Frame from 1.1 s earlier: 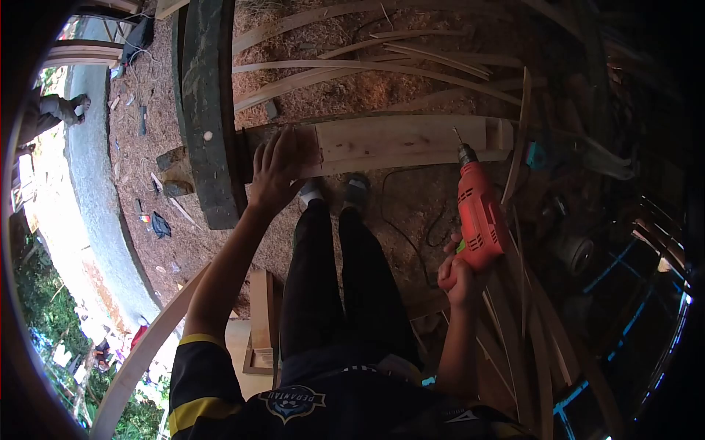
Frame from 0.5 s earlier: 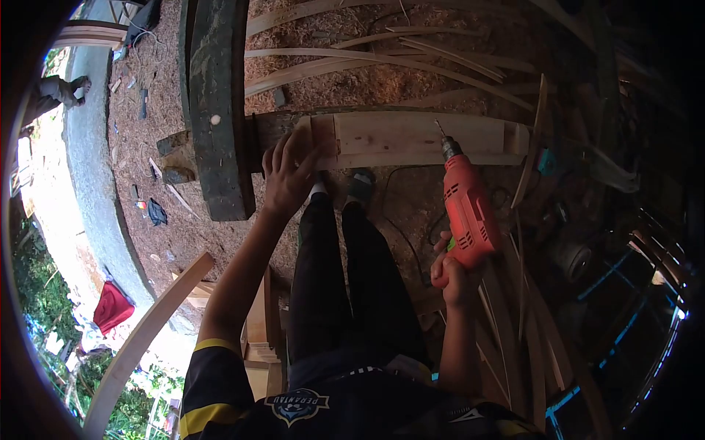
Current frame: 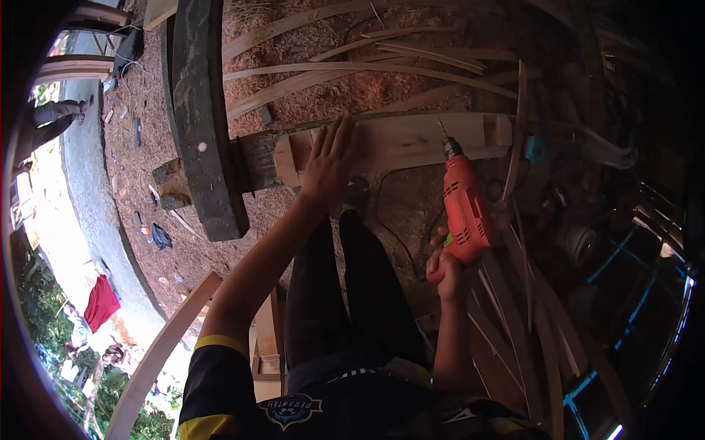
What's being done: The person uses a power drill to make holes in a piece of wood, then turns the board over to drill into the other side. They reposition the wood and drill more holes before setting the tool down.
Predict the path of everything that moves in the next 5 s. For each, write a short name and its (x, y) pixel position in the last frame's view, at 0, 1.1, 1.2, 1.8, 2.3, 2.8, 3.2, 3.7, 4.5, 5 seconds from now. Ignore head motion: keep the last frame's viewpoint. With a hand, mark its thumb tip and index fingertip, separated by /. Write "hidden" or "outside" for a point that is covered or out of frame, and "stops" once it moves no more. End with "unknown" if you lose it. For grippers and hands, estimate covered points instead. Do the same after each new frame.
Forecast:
orange-red power drill: (465, 207) (470, 198) (469, 196) (474, 199) (480, 200) (469, 200) (459, 204) (437, 205) (358, 197) (324, 209)
wide pale wooden board: (397, 143) (394, 149) (393, 136) (393, 135) (394, 146) (393, 142) (390, 145) (379, 142) (364, 145) (359, 143)
left hand: (363, 180)/(360, 123) (345, 177)/(354, 127) (345, 169)/(352, 125) (363, 156)/(336, 133) (367, 145)/(339, 130) (365, 132)/(341, 119) (362, 140)/(342, 126) (276, 151)/(276, 123) (275, 140)/(270, 136) (258, 134)/(258, 126)
right hand: (441, 255)/(445, 228) (450, 246)/(453, 220) (449, 245)/(450, 219) (451, 247)/(454, 221) (457, 248)/(461, 221) (448, 250)/(451, 223) (439, 253)/(441, 228) (420, 256)/(420, 234) (350, 258)/(345, 232) (321, 269)/(315, 246)

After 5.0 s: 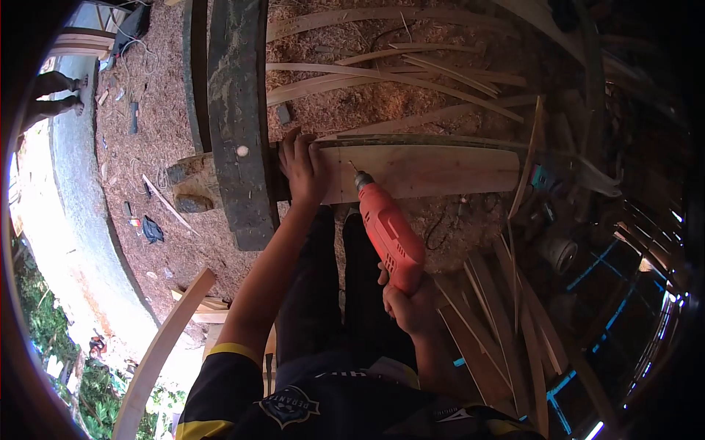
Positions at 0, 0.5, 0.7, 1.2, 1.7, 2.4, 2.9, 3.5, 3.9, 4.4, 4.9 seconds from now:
orange-red power drill: (391, 233) (391, 232) (392, 233) (392, 240) (406, 240) (407, 240) (413, 233) (469, 225) (536, 223) (577, 207) (579, 195)
wide pale wooden board: (416, 170) (417, 170) (418, 170) (418, 170) (420, 172) (420, 172) (419, 170) (434, 171) (470, 174) (494, 174) (514, 175)
left hand: (313, 146)/(311, 137) (313, 143)/(319, 134) (313, 144)/(320, 135) (315, 143)/(322, 136) (345, 196)/(318, 153) (337, 188)/(318, 151) (320, 180)/(317, 149) (347, 158)/(329, 126) (484, 156)/(487, 127) (524, 150)/(515, 137) (526, 152)/(517, 147)
right hand: (389, 287)/(382, 266) (383, 287)/(383, 283) (389, 288)/(383, 268) (387, 292)/(386, 287) (397, 292)/(391, 274) (400, 293)/(395, 273) (407, 284)/(404, 268) (461, 268)/(462, 254) (528, 254)/(530, 243) (573, 226)/(567, 211) (577, 211)/(570, 198)

